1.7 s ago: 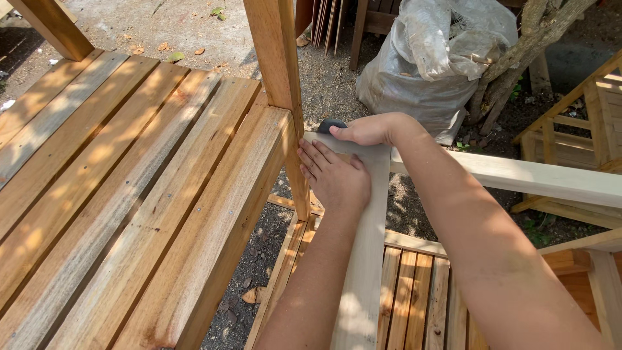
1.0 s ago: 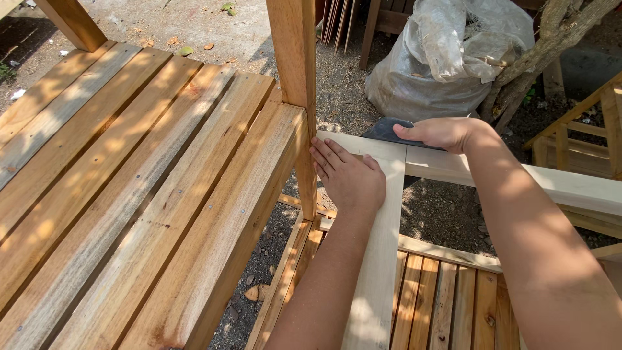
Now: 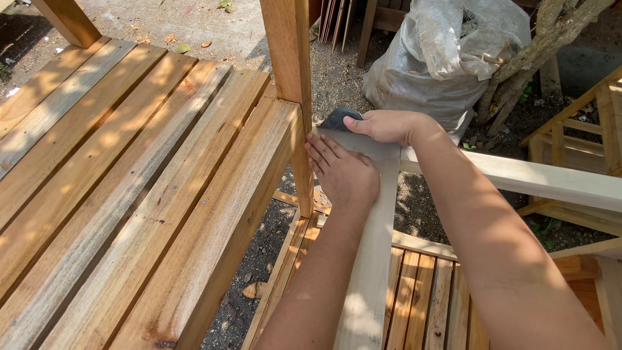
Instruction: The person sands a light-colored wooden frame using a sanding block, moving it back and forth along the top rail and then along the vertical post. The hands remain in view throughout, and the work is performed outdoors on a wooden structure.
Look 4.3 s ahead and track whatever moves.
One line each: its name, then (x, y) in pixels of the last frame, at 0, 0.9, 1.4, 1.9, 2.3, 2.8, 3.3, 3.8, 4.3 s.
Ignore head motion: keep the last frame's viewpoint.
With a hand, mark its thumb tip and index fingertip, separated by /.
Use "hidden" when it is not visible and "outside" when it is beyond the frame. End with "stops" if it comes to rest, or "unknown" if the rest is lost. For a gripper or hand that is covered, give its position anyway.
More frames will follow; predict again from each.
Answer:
sandpaper sheet, dark grey with tan backing: (341, 120) (420, 133) (435, 135) (381, 130) (347, 126) (395, 131) (453, 138) (436, 135) (358, 128)
right hand: (348, 122)/(362, 135) (419, 135)/(424, 160) (436, 135)/(437, 161) (389, 134)/(398, 151) (353, 131)/(362, 143) (397, 133)/(402, 155) (450, 137)/(453, 159) (439, 139)/(447, 161) (365, 135)/(374, 149)

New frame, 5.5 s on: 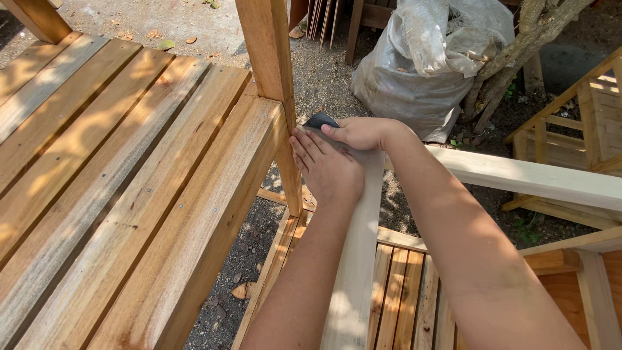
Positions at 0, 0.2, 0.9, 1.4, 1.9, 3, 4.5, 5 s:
sandpaper sheet, dark grey with tan backing: (321, 122) (409, 130) (419, 129) (372, 125) (352, 123) (356, 124) (363, 125) (377, 128)
left hand: (341, 147)/(303, 129) (343, 147)/(306, 130) (346, 146)/(308, 128) (343, 146)/(304, 129) (338, 141)/(300, 129) (318, 176)/(295, 143) (309, 186)/(303, 149) (353, 175)/(351, 194)
right hand: (321, 129)/(326, 139) (413, 135)/(424, 151) (415, 133)/(423, 150) (375, 134)/(381, 136) (335, 148)/(328, 126) (311, 141)/(309, 118) (325, 141)/(318, 122) (345, 132)/(340, 117)

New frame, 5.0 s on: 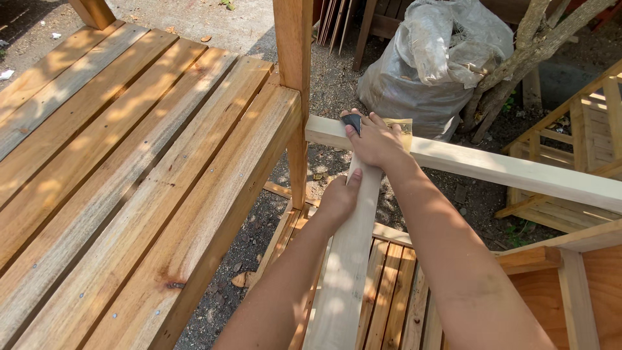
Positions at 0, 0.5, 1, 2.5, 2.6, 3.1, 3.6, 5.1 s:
sandpaper sheet, dark grey with tan backing: (381, 128) (367, 141) (371, 145) (298, 157) (298, 157) (312, 167) (312, 180) (314, 165)
left hand: (357, 170)/(354, 189) (356, 188)/(354, 210) (344, 193)/(342, 194) (319, 134)/(282, 159) (317, 139)/(286, 157) (289, 158)/(303, 143) (284, 165)/(304, 142) (299, 158)/(313, 149)
right hand: (351, 131)/(348, 117) (327, 153)/(327, 129) (336, 159)/(329, 141) (355, 151)/(355, 146) (357, 150)/(357, 145) (353, 155)/(352, 153) (352, 157)/(351, 155) (351, 157)/(350, 158)

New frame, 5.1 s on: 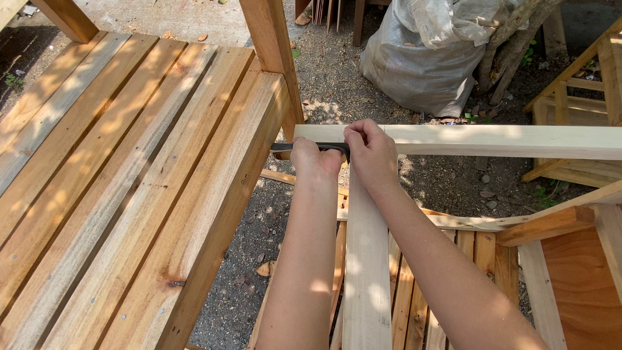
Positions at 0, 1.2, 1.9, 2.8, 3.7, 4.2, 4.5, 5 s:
sandpaper sheet, dark grey with tan backing: (316, 147) (311, 153) (324, 146) (330, 140) (324, 150) (317, 146) (287, 141) (323, 147)
left hand: (298, 141)/(313, 130) (303, 170)/(298, 160) (337, 160)/(324, 145) (340, 154)/(335, 149) (322, 148)/(304, 149) (345, 148)/(293, 147) (327, 136)/(297, 137) (332, 152)/(329, 157)
right hand: (349, 132)/(349, 133) (325, 133)/(327, 127) (329, 138)/(334, 128) (333, 125)/(336, 121) (328, 134)/(329, 126) (321, 134)/(326, 128) (300, 140)/(303, 131) (358, 113)/(358, 112)

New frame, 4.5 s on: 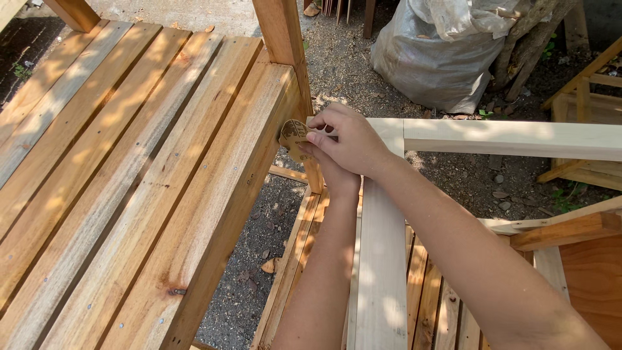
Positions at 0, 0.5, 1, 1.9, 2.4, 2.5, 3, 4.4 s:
sandpaper sheet, dark grey with tan backing: (295, 137) (333, 144) (340, 150) (355, 144) (327, 152) (337, 145) (358, 147) (323, 148)
left hand: (337, 133)/(306, 134) (342, 150)/(339, 155) (337, 143)/(335, 143) (358, 147)/(358, 146) (333, 150)/(333, 148) (345, 151)/(344, 151) (348, 152)/(350, 148) (325, 140)/(326, 141)
right hand: (310, 136)/(312, 127) (371, 109)/(371, 107) (368, 115)/(367, 114) (372, 112)/(371, 112) (370, 117)/(368, 117) (367, 117)/(366, 117) (369, 117)/(367, 117) (367, 110)/(369, 109)

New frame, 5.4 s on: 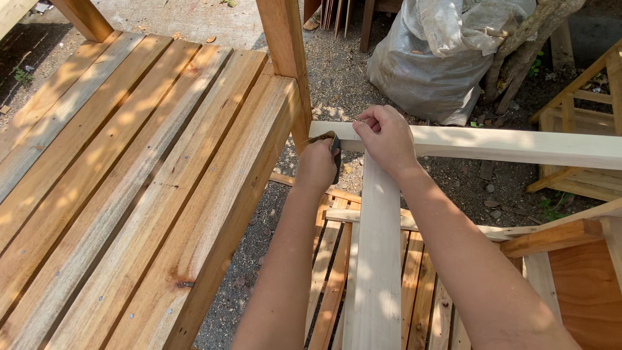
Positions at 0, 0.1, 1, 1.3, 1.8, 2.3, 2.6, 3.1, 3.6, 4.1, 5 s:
sandpaper sheet, dark grey with tan backing: (331, 149) (355, 145) (354, 141) (315, 149) (336, 130) (346, 118) (338, 114) (354, 114) (358, 148) (358, 141) (365, 157)
left hand: (337, 150)/(337, 149) (351, 155)/(353, 151) (356, 155)/(358, 153) (316, 146)/(313, 147) (345, 150)/(346, 117) (363, 129)/(356, 109) (364, 130)/(355, 104) (376, 134)/(371, 111) (361, 156)/(382, 176) (361, 145)/(382, 160) (381, 176)/(366, 152)
right hand: (357, 124)/(362, 121) (358, 125)/(362, 121) (357, 123)/(363, 117) (359, 124)/(364, 117) (376, 111)/(378, 109) (376, 112)/(379, 112) (389, 105)/(394, 100) (392, 106)/(404, 95) (395, 130)/(411, 117) (393, 160)/(395, 155) (389, 150)/(396, 142)

